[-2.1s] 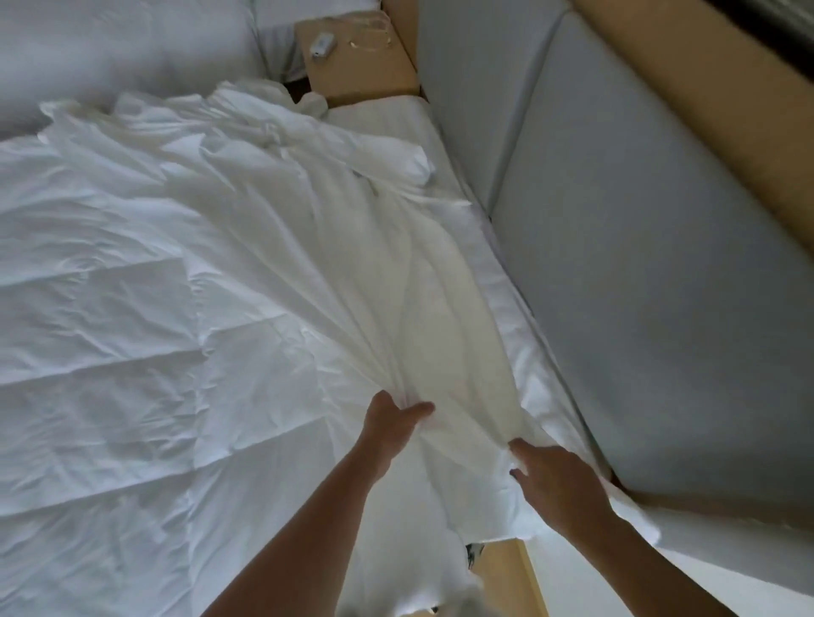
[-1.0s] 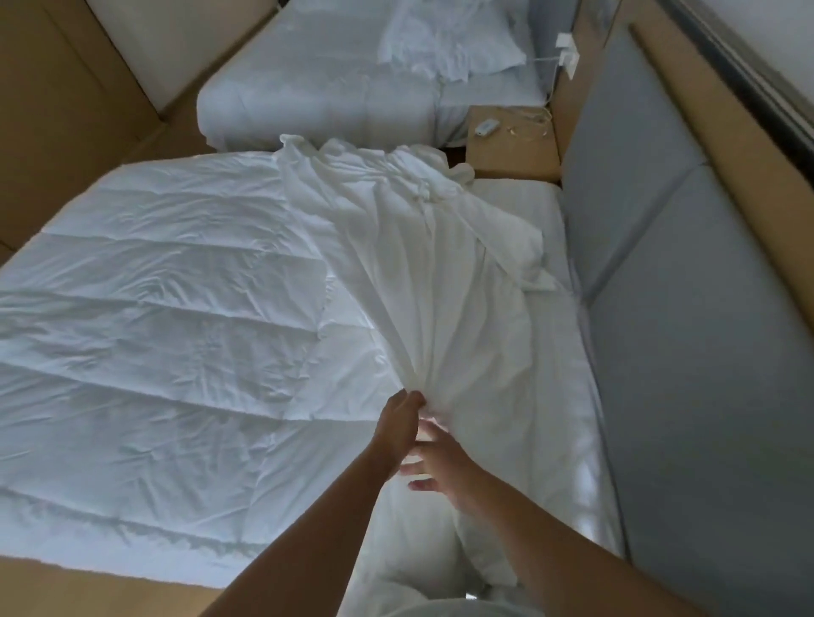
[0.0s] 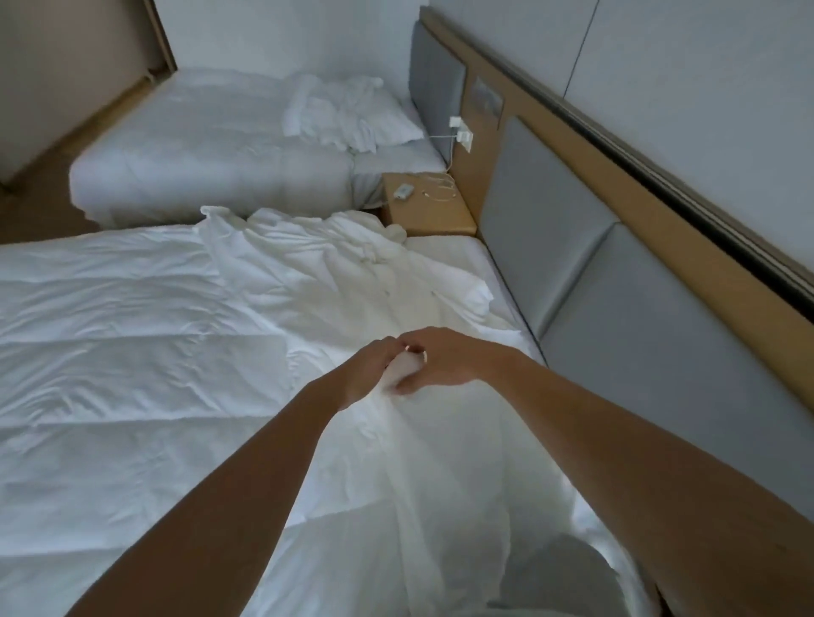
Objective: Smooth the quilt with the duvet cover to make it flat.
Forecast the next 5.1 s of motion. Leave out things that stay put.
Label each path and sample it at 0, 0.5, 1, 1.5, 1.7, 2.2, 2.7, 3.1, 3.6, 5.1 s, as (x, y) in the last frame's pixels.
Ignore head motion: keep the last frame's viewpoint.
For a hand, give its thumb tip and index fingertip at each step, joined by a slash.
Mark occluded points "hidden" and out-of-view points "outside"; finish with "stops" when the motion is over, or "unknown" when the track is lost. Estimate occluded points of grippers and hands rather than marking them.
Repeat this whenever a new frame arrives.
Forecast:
white duvet cover: (401, 331) (406, 319) (406, 318) (401, 301) (400, 305) (399, 303) (398, 298) (400, 303) (408, 306) (420, 304)
left hand: (399, 350)/(411, 364) (401, 365)/(397, 373) (415, 349)/(406, 362) (420, 328)/(420, 336) (415, 328)/(417, 338) (430, 359)/(414, 362) (426, 336)/(416, 353) (448, 391)/(450, 372) (440, 359)/(442, 359) (441, 346)/(445, 349)
right hand: (396, 391)/(394, 361) (430, 329)/(437, 330) (453, 306)/(462, 308) (416, 349)/(422, 338) (433, 335)/(435, 327) (455, 358)/(453, 351) (434, 330)/(441, 349) (443, 343)/(436, 344) (476, 364)/(464, 359) (476, 379)/(450, 365)

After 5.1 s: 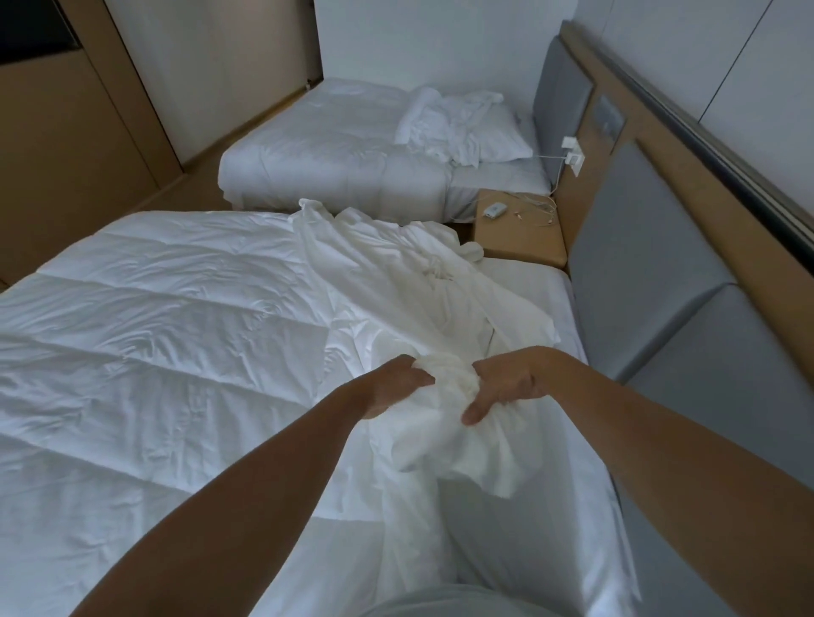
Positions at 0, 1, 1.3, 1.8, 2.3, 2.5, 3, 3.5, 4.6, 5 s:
white duvet cover: (426, 331) (419, 313) (420, 316) (415, 312) (420, 305) (416, 302) (412, 295) (415, 296) (402, 292) (402, 286)
left hand: (439, 382)/(440, 387) (427, 365)/(430, 366) (438, 431)/(451, 394) (446, 404)/(456, 370) (434, 350)/(429, 334) (432, 345)/(440, 335) (447, 385)/(461, 355) (455, 347)/(456, 348) (447, 348)/(454, 353) (445, 310)/(451, 320)
right hand: (464, 430)/(450, 406) (449, 430)/(437, 399) (456, 382)/(442, 369) (444, 348)/(442, 358) (441, 394)/(433, 375) (442, 379)/(437, 362) (463, 340)/(458, 343) (468, 392)/(458, 378) (469, 327)/(471, 333) (469, 394)/(459, 373)

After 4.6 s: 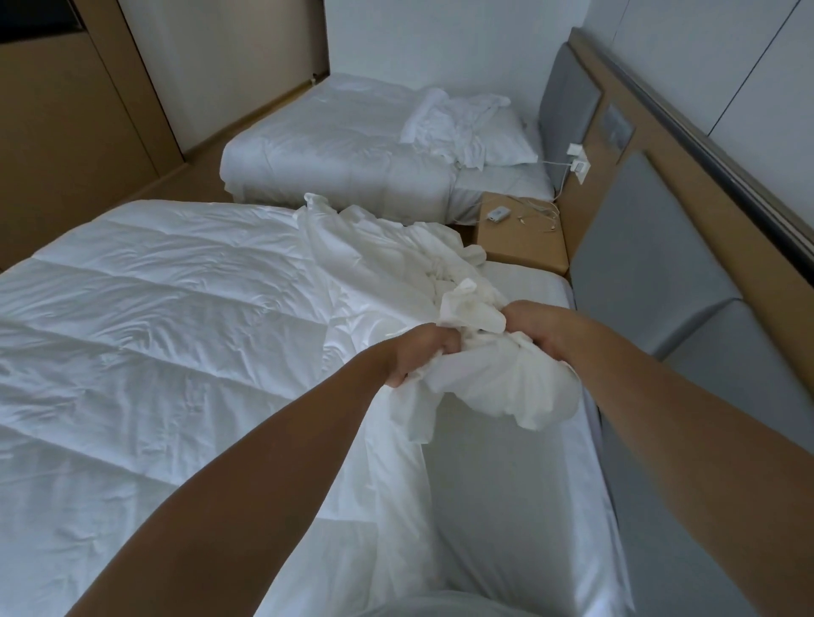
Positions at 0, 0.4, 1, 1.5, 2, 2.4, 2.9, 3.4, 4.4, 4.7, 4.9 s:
white duvet cover: (413, 295) (413, 289) (427, 285) (435, 277) (478, 272) (470, 303) (456, 303) (457, 305) (507, 290) (475, 305) (476, 306)
left hand: (457, 353)/(463, 359) (455, 315)/(462, 325) (471, 338)/(479, 329) (484, 288)/(488, 314) (485, 287)/(479, 293) (435, 314)/(436, 306) (424, 306)/(430, 294) (427, 326)/(424, 329) (503, 311)/(485, 308) (480, 325)/(480, 316) (482, 326)/(476, 309)
right hand: (479, 333)/(481, 340) (478, 401)/(466, 379) (498, 345)/(495, 319) (506, 315)/(513, 303) (521, 312)/(534, 310) (491, 418)/(485, 427) (488, 388)/(480, 397) (535, 349)/(533, 355) (493, 361)/(489, 364) (536, 369)/(525, 364) (545, 382)/(526, 377)

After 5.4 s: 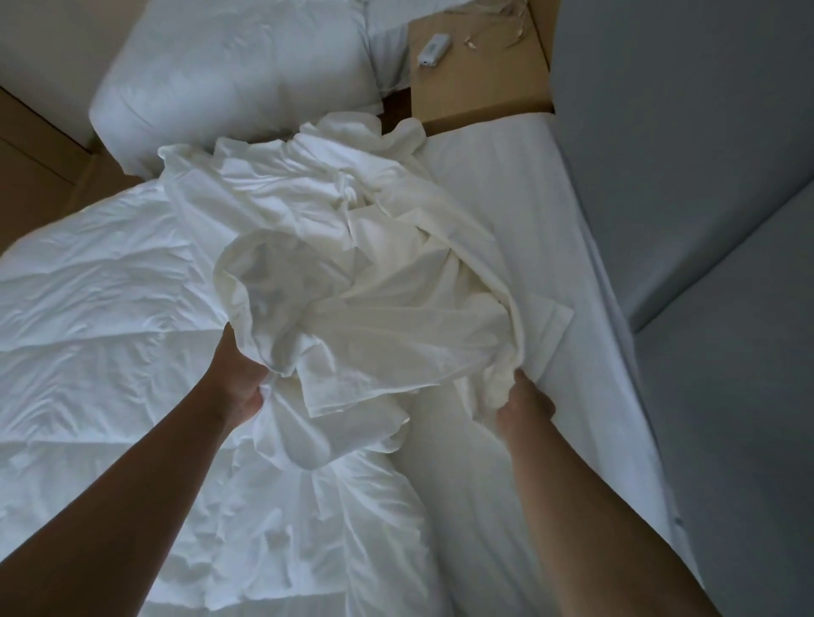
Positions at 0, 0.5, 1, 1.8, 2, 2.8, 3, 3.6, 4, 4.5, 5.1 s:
white duvet cover: (356, 274) (372, 271) (264, 318) (281, 329) (233, 354) (203, 368) (149, 400) (66, 506) (36, 550) (24, 566) outside
left hand: (293, 308)/(312, 327) (319, 353)/(316, 324) (276, 404)/(300, 373) (231, 428)/(241, 404) (218, 445)/(242, 415) (213, 479)/(247, 440) (224, 512)/(221, 543) outside/(206, 586) outside outside/(155, 601) outside/(134, 589)
right hand: (509, 378)/(513, 390) (616, 334)/(626, 336) (784, 233)/outside (728, 128)/(667, 213) (506, 405)/(473, 441) (587, 341)/(599, 347) (272, 349)/(365, 355) outside/(213, 603) outside/(191, 584) (94, 588)/(116, 588) outside/(99, 551)

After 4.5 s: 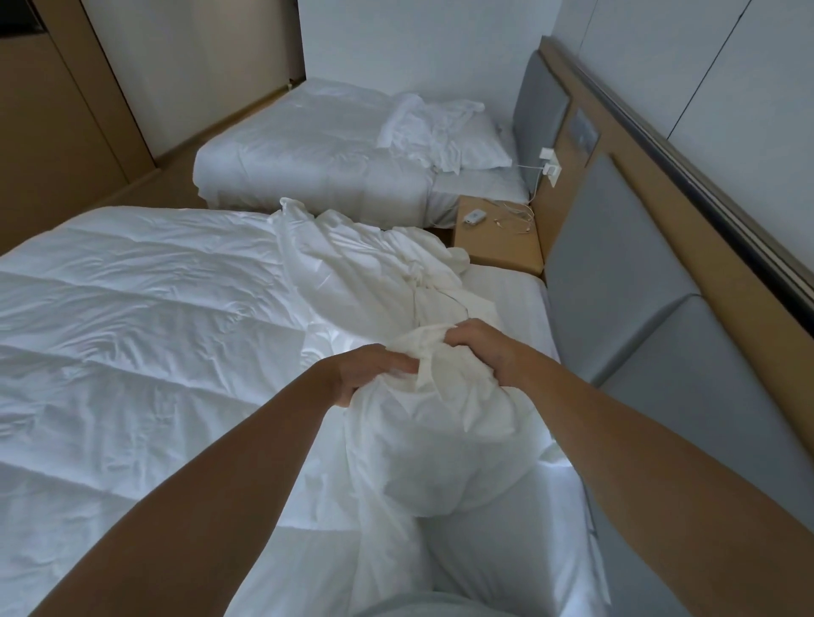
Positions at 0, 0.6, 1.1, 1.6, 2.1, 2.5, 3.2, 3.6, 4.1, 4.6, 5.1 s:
white duvet cover: (407, 337) (402, 323) (401, 306) (405, 319) (409, 327) (405, 323) (415, 318) (416, 328) (420, 328) (423, 337) (418, 330)
left hand: (422, 375)/(428, 376) (436, 359)/(446, 356) (433, 308)/(436, 326) (421, 342)/(443, 356) (417, 381)/(431, 377) (427, 356)/(435, 360) (422, 342)/(429, 347) (407, 412)/(434, 390) (407, 339)/(423, 345) (409, 433)/(440, 413) (431, 365)/(432, 361)
right hand: (442, 347)/(442, 353) (427, 352)/(423, 346) (412, 314)/(420, 315) (445, 345)/(427, 351) (436, 367)/(428, 362) (434, 330)/(428, 342) (420, 384)/(407, 373) (428, 353)/(422, 364) (403, 389)/(401, 377) (425, 351)/(424, 373) (438, 352)/(428, 372)

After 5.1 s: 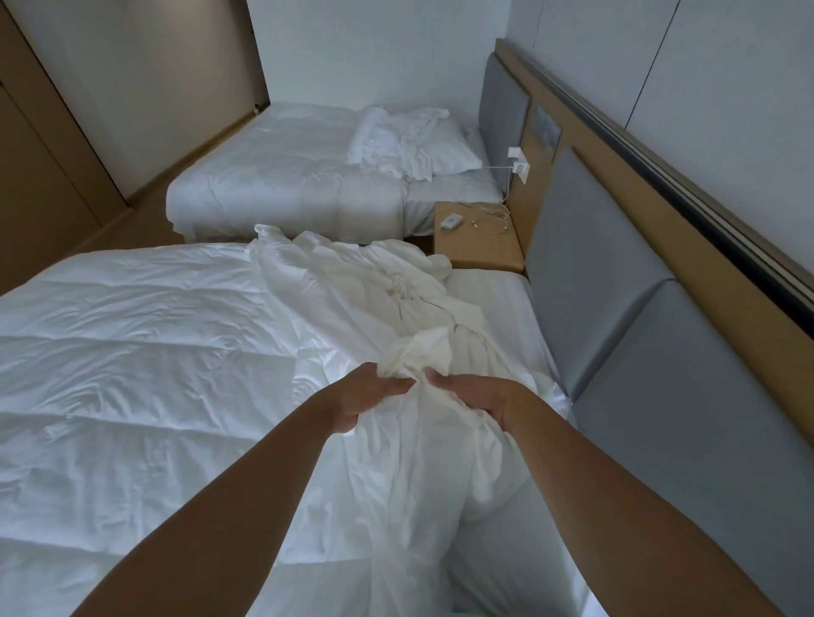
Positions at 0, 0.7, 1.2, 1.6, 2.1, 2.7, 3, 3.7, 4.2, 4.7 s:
white duvet cover: (401, 350) (393, 346) (387, 336) (388, 331) (383, 328) (385, 334) (378, 341) (390, 342) (400, 347) (399, 340)
left hand: (417, 384)/(419, 379) (430, 434)/(438, 408) (425, 360)/(428, 369) (417, 402)/(434, 386) (422, 359)/(423, 369) (395, 397)/(403, 389) (396, 396)/(399, 403) (407, 414)/(418, 391) (410, 429)/(425, 411) (410, 364)/(417, 369)
right hand: (422, 370)/(415, 390) (436, 379)/(436, 387) (422, 425)/(419, 406) (433, 367)/(429, 370) (418, 392)/(412, 385) (417, 367)/(413, 373) (417, 406)/(410, 398) (417, 421)/(417, 413) (415, 383)/(418, 387) (403, 413)/(401, 404)

